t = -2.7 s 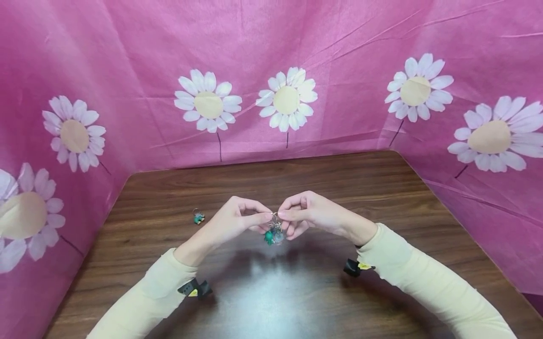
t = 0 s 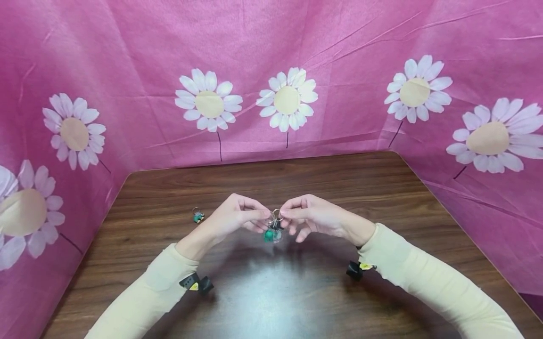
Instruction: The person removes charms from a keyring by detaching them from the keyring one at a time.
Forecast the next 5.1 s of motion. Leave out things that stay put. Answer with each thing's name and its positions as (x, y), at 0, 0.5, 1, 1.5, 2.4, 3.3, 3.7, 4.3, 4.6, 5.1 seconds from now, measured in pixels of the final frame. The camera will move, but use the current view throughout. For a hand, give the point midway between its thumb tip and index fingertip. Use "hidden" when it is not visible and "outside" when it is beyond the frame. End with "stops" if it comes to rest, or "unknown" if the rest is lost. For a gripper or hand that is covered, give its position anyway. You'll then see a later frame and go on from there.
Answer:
keyring with silver key and blue charm: (277, 220) (280, 221) (283, 210) (284, 208) (291, 210) (288, 210) (288, 209) (290, 212) (284, 210) (278, 211)
green and white figure charm: (269, 235) (272, 236) (271, 234) (268, 233) (190, 237) (181, 228) stops
pink and grey figure charm: (277, 235) (280, 237) (280, 216) (279, 224) (285, 226) (282, 224) (282, 224) (284, 229) (279, 224) (273, 224)
left hand: (276, 217) (277, 219) (275, 218) (269, 218) (183, 220) (182, 215) (182, 215) (180, 211) (198, 206) (277, 214)
right hand: (285, 218) (286, 216) (292, 205) (295, 202) (302, 203) (298, 204) (298, 203) (300, 206) (293, 205) (286, 208)

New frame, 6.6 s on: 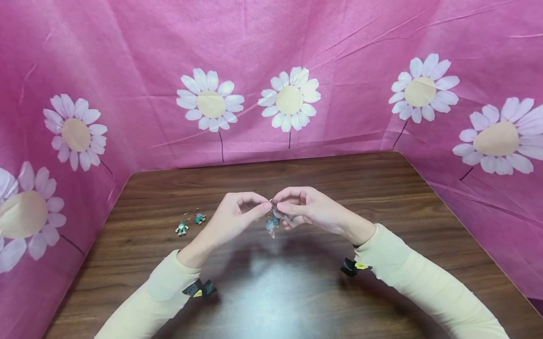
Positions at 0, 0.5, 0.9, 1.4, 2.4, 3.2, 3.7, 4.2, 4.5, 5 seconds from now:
keyring with silver key and blue charm: (277, 211) (278, 210) (279, 211) (283, 218) (283, 215) (282, 216) (283, 213) (279, 214) (281, 222) (278, 217)
pink and grey figure charm: (271, 228) (271, 227) (270, 229) (266, 233) (277, 231) (279, 235) (277, 230) (273, 229) (272, 237) (273, 230)
left hand: (276, 208) (278, 208) (276, 212) (278, 219) (280, 220) (278, 214) (280, 216) (277, 211) (277, 221) (277, 216)

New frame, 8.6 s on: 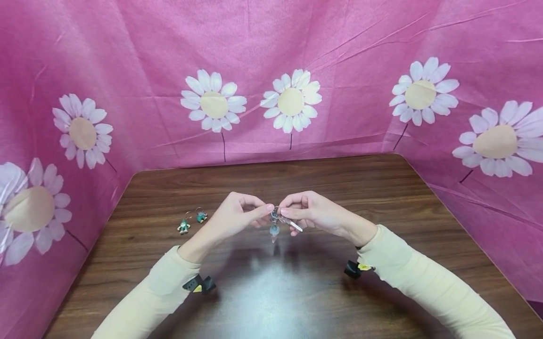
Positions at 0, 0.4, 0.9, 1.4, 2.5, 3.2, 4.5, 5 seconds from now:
keyring with silver key and blue charm: (283, 218) (280, 219) (281, 223) (282, 218) (280, 218) (276, 239) (275, 231) (272, 221)
pink and grey figure charm: (274, 233) (271, 235) (266, 239) (278, 231) (275, 230) (269, 243) (279, 237) (266, 236)
left hand: (277, 213) (279, 220) (277, 220) (280, 220) (281, 217) (278, 229) (278, 225) (272, 215)
right hand: (284, 217) (282, 214) (284, 221) (283, 217) (287, 213) (286, 234) (284, 228) (280, 212)

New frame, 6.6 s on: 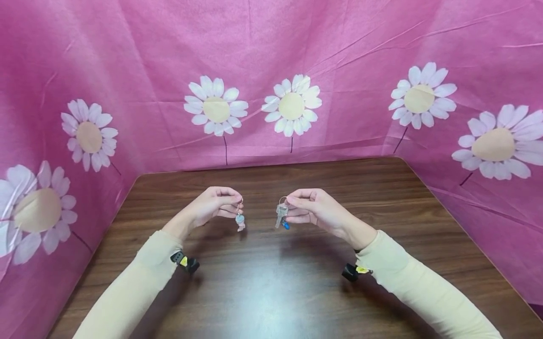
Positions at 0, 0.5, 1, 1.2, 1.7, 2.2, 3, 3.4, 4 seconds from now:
pink and grey figure charm: (240, 222) (224, 211) (218, 208) stops
left hand: (245, 202) (230, 194) (218, 193) (216, 195) (215, 195) (215, 196) (274, 218) (273, 217) (279, 216)
right hand: (292, 204) (287, 206) (284, 208) (284, 208) (284, 209) (285, 208) (282, 203) stops

